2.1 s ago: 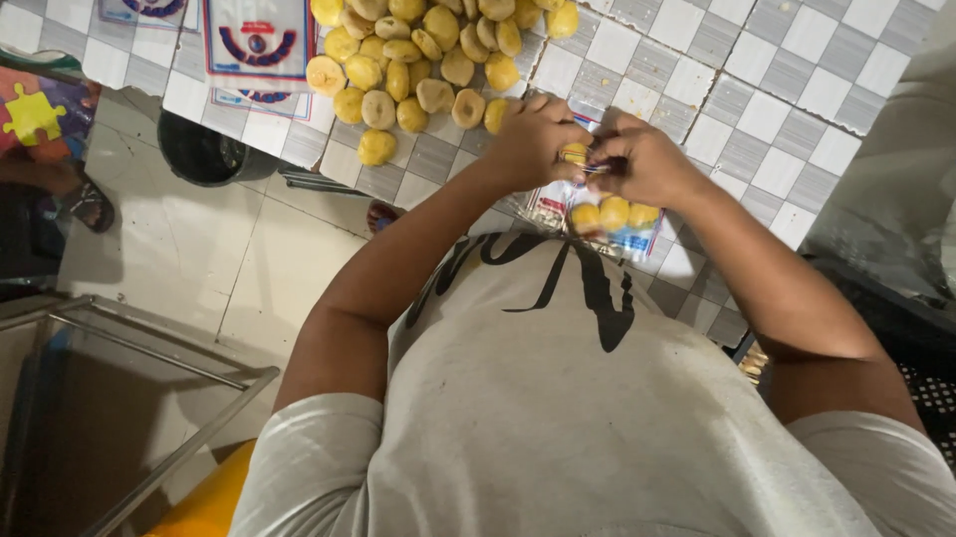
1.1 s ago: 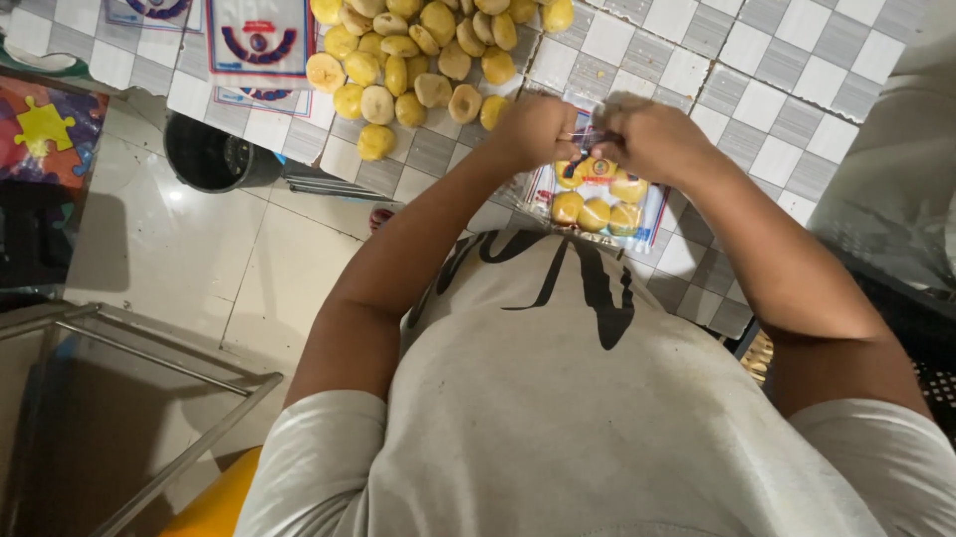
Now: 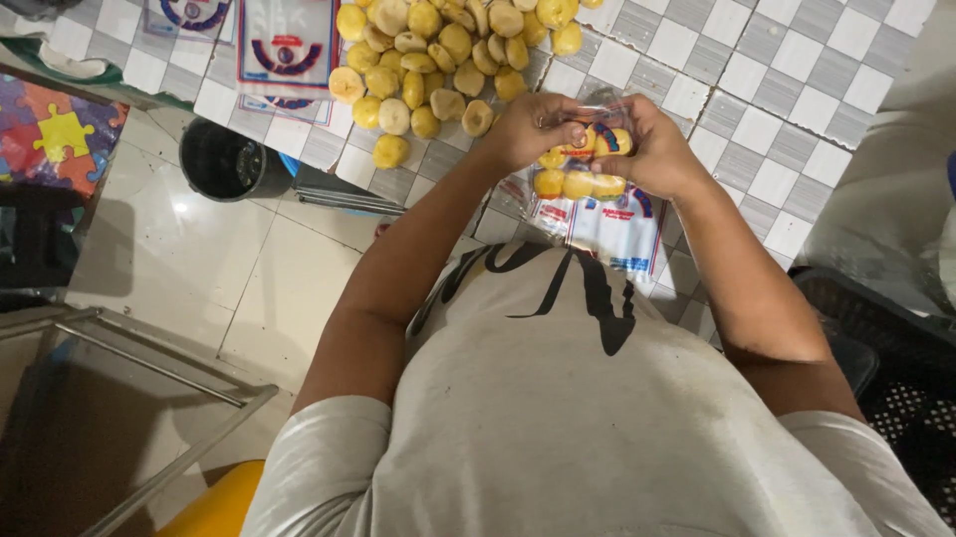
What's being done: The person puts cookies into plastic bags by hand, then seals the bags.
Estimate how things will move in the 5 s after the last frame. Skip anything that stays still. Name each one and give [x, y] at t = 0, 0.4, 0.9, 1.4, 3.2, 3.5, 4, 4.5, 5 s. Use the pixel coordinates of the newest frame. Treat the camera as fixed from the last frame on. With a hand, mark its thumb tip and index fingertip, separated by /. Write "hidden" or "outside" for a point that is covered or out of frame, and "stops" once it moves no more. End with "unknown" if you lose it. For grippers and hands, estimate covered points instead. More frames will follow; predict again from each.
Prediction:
printed plastic bag of cookies: [584, 152] [589, 154] [596, 159] [613, 179] [705, 397] hidden hidden hidden hidden
left hand: [585, 132]/[592, 119] [580, 133]/[584, 122] [594, 127]/[596, 110] [608, 139]/[578, 160] [705, 382]/[732, 364] [677, 368]/[694, 343] [610, 321]/[620, 297] [300, 107]/[281, 80] outside
right hand: [593, 169]/[605, 119] [595, 159]/[614, 102] [600, 148]/[596, 141] [624, 151]/[621, 158] [703, 403]/[697, 408] [683, 416]/[694, 383] unknown

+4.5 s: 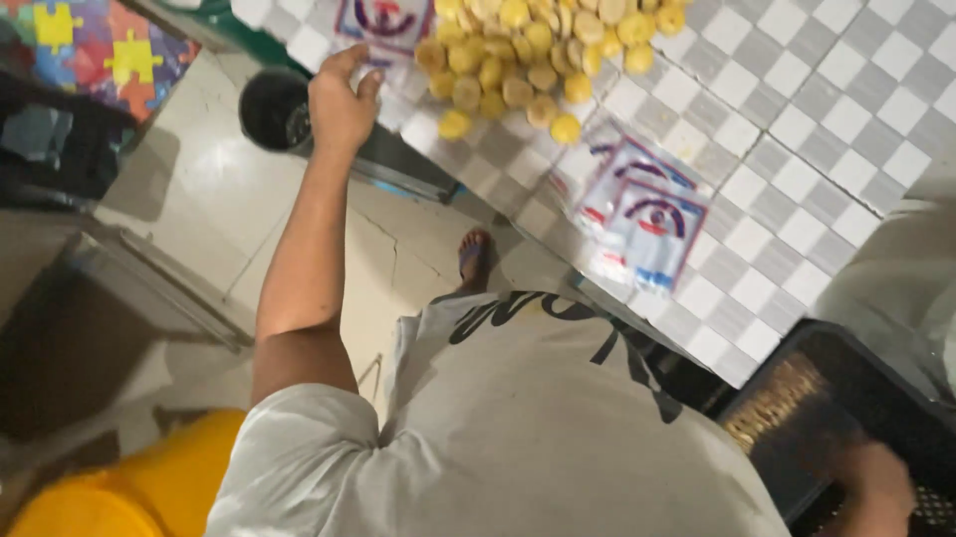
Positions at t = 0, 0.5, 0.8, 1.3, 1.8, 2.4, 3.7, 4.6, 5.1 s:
empty printed plastic bag: [384, 18] [384, 18] [384, 18] [384, 26] [382, 20] [396, 19] [339, 2] [502, 90] [299, 0]
pair of yellow cookies: hidden hidden hidden outside [630, 10] [631, 104] [653, 109] stops
left hand: [374, 77]/[364, 50] outside outside outside [394, 16]/outside outside outside/[285, 14] [481, 62]/[440, 77] [275, 3]/outside
right hand: [810, 444]/[823, 466] [582, 86]/[591, 23] outside [566, 5]/outside [630, 18]/[628, 13] [637, 113]/[638, 115] [530, 92]/[542, 41] [527, 43]/[525, 55] outside

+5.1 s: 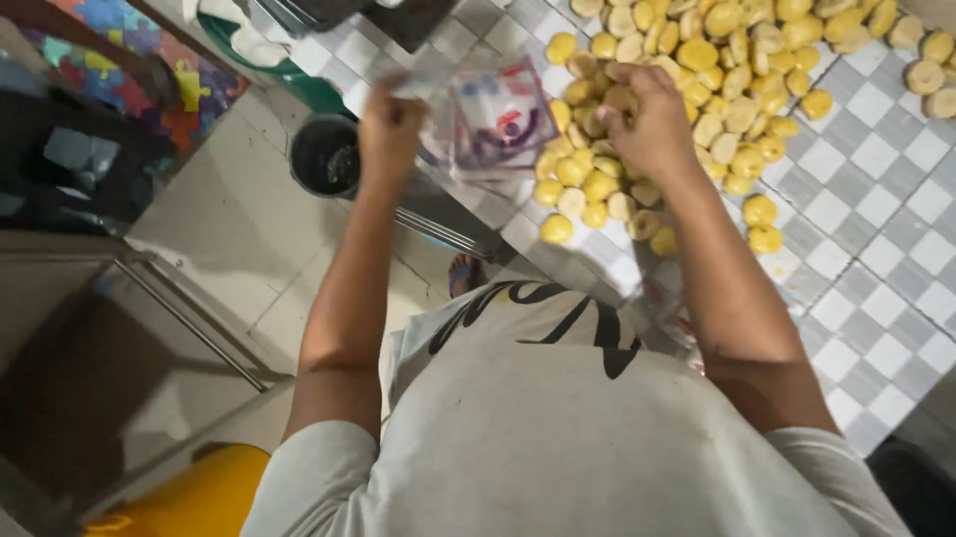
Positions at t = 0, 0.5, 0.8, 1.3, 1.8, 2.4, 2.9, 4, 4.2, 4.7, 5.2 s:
printed clear plastic bag: [737, 343] [737, 343] [737, 343] [737, 343] [737, 343] [737, 343] [737, 343] [770, 354] [762, 348] [780, 353] [774, 345]
empty printed plastic bag: [441, 104] [440, 82] [420, 82] [403, 87] stops
pair of yellow cookies: [762, 224] [762, 224] [762, 224] [762, 224] [762, 224] [773, 230] [840, 307] [812, 341] [821, 347] [874, 338] [810, 318]
left hand: [420, 108]/[415, 79] [385, 52]/[369, 25] [386, 65]/[360, 20] [407, 78]/[358, 28] [491, 81]/[480, 26] [636, 171]/[642, 162] [737, 287]/[748, 247] [782, 298]/[784, 296] [760, 304]/[763, 285] [778, 328]/[780, 312] [774, 313]/[772, 284]
right hand: [609, 109]/[615, 69] [546, 95]/[553, 60] [508, 83]/[532, 44] [531, 67]/[540, 64] [712, 176]/[745, 155] [771, 251]/[792, 251] [843, 319]/[853, 316] [799, 356]/[803, 353] [806, 365]/[814, 357] [852, 336]/[859, 324] [811, 322]/[808, 310]

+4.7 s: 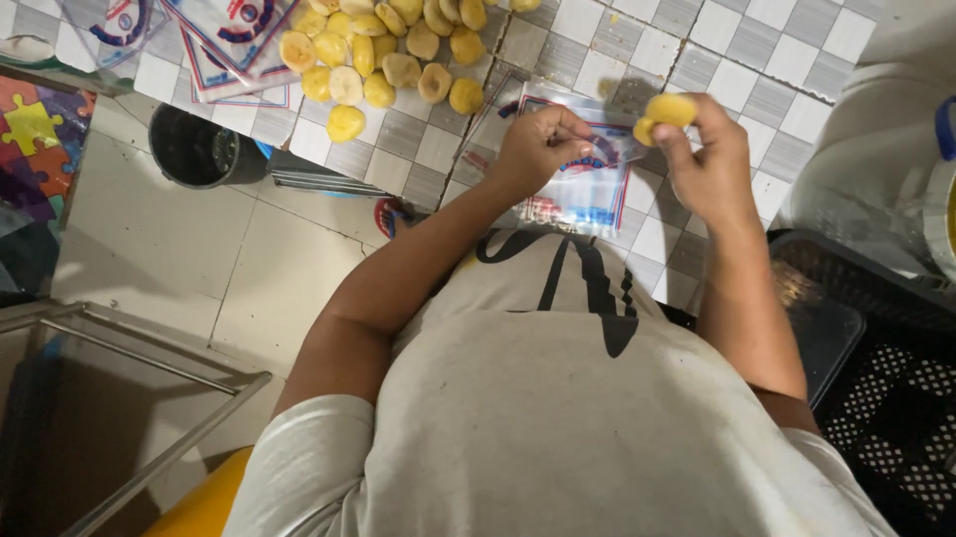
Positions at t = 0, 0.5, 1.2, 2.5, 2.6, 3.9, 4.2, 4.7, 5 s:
printed clear plastic bag: [586, 176] [583, 170] [582, 151] [570, 188] [568, 185] [571, 132] [625, 83] [657, 22] [674, 13]
pair of yellow cookies: [663, 118] [602, 118] [574, 141] [553, 199] [554, 196] hidden hidden hidden hidden
round yellow cookie: hidden hidden outside [636, 121] [631, 122] hidden hidden hidden hidden
left hand: [591, 149]/[590, 131] [585, 135]/[579, 102] [581, 125]/[587, 99] [578, 151]/[576, 124] [581, 156]/[582, 135] [569, 109]/[563, 115] [621, 46]/[617, 34] [616, 96]/[602, 42] [633, 81]/[615, 24]
right hand: [655, 127]/[660, 111] [617, 129]/[613, 116] outside [649, 121]/[637, 100] [646, 123]/[631, 103] [613, 131]/[617, 71] [603, 137]/[598, 109] [635, 89]/[653, 37] [627, 81]/[658, 18]

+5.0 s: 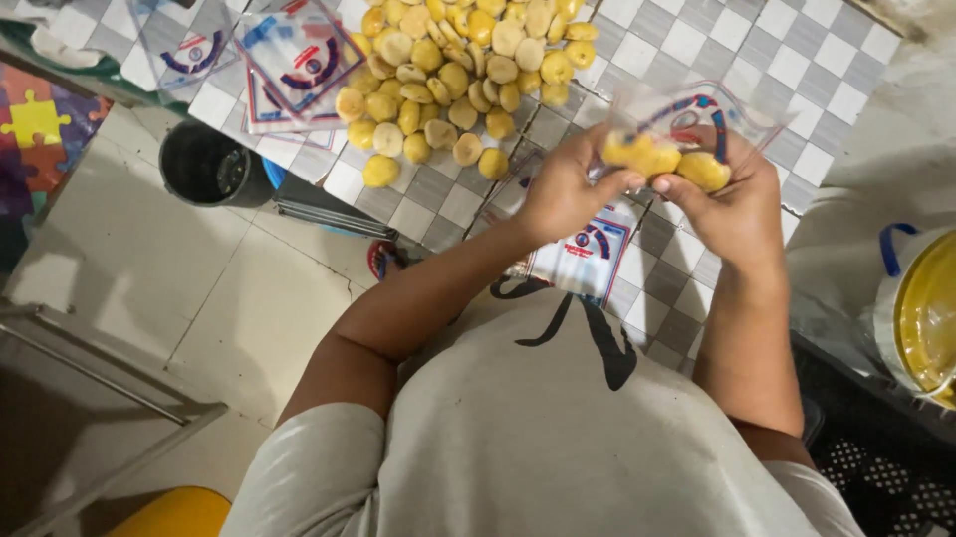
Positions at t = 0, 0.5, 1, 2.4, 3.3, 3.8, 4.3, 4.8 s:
printed clear plastic bag: [687, 134] [705, 144] [680, 124] [720, 95] [666, 135] [660, 152] [660, 159] [643, 181]
left hand: [646, 179]/[634, 132] [657, 161]/[650, 130] [647, 146]/[644, 54] [670, 119]/[674, 102] [640, 154]/[622, 147] [624, 170]/[614, 153] [643, 183]/[637, 155] [612, 168]/[621, 165]
right hand: [641, 178]/[670, 133] [653, 161]/[676, 132] [647, 181]/[648, 156] [667, 156]/[703, 102] [656, 167]/[639, 164] [651, 153]/[641, 153] [643, 172]/[651, 146] [662, 190]/[655, 176]

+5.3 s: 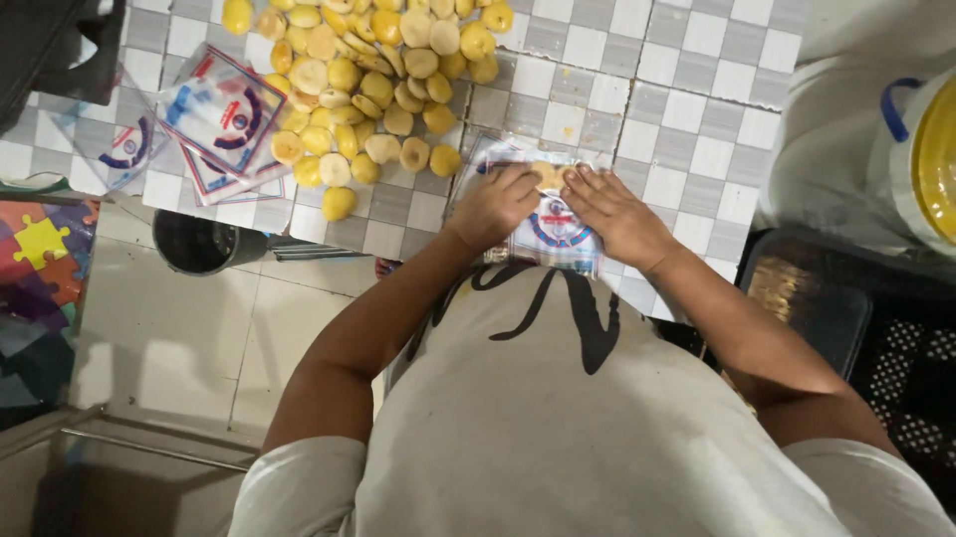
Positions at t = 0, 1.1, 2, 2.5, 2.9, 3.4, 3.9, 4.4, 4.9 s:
printed clear plastic bag: [553, 191] [568, 175] [573, 165] [569, 177] [553, 186] [551, 174] [548, 181] [549, 175] [558, 182]
round yellow cookie: hidden hidden [623, 61] [603, 117] [576, 144] [561, 153] [561, 156] [561, 153] [569, 159]
round yellow cookie: hidden hidden hidden hidden hidden hidden outside [561, 66] [540, 136]
pair of yellow cookies: hidden hidden hidden hidden hidden outside [577, 13] stops
left hand: [539, 196]/[536, 195] [547, 167]/[541, 173] [554, 141]/[535, 154] [557, 153]/[553, 160] [557, 137]/[571, 138] [542, 128]/[561, 129] [538, 131]/[557, 127] [544, 158]/[549, 108] [550, 157]/[553, 115]
right hand: [578, 217]/[560, 192] [607, 156]/[604, 128] [625, 59]/[620, 55] [606, 117]/[602, 113] [578, 139]/[573, 132] outside [490, 8]/outside [566, 71]/[561, 66] [547, 139]/[541, 126]

